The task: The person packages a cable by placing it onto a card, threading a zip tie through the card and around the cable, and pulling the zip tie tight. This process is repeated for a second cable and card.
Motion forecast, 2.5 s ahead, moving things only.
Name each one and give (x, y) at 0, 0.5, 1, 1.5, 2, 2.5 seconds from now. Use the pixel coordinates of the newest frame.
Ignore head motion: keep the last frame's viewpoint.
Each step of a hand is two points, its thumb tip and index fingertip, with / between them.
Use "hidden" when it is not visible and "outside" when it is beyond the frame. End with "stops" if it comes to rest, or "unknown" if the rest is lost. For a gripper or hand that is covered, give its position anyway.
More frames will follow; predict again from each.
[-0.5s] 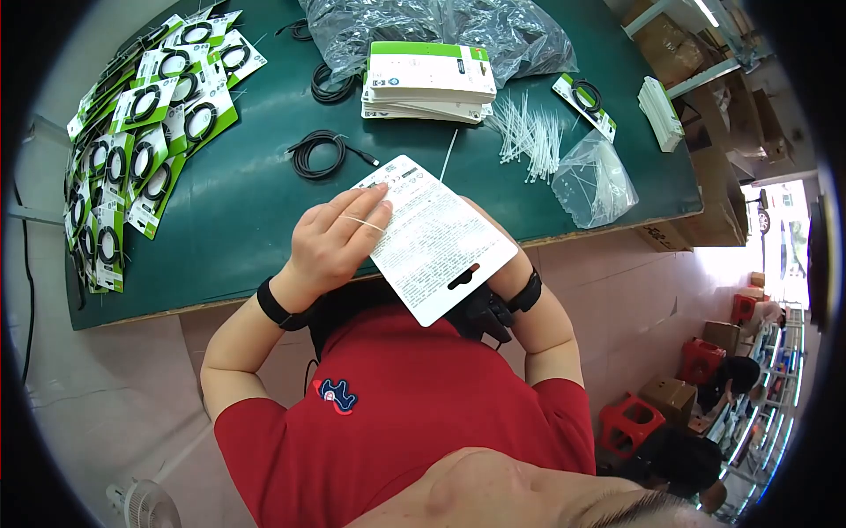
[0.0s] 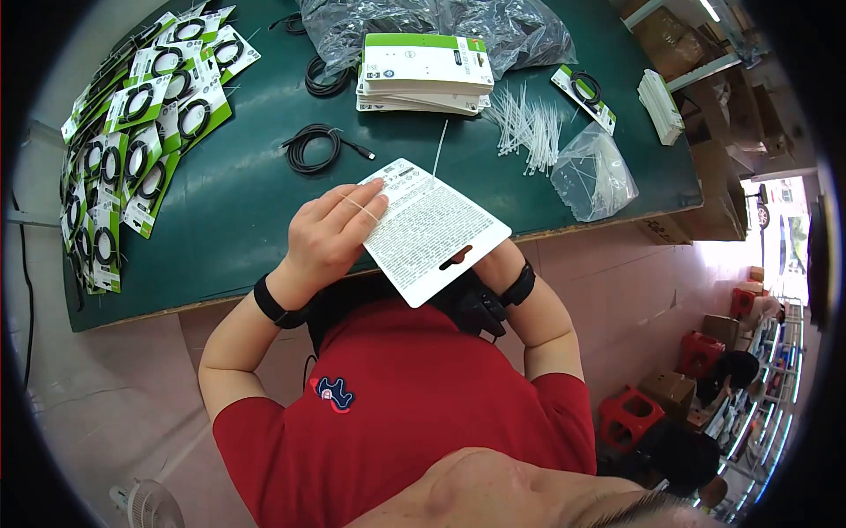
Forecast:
green and white card with coiled black cable: (426, 230) (384, 161) (369, 168) (370, 167) (373, 176) (375, 182)
white zip tie: (439, 150) (392, 217) (389, 198) (389, 193) (386, 198) (384, 205)
left hand: (371, 219)/(381, 197) (373, 209)/(368, 190) (361, 178)/(371, 182) (359, 174)/(372, 185) (359, 174)/(372, 188) (358, 181)/(372, 193)
right hand: (416, 200)/(390, 191) (404, 233)/(402, 230) (406, 202)/(404, 199) (401, 196)/(405, 190) (399, 202)/(400, 197) (402, 213)/(401, 209)

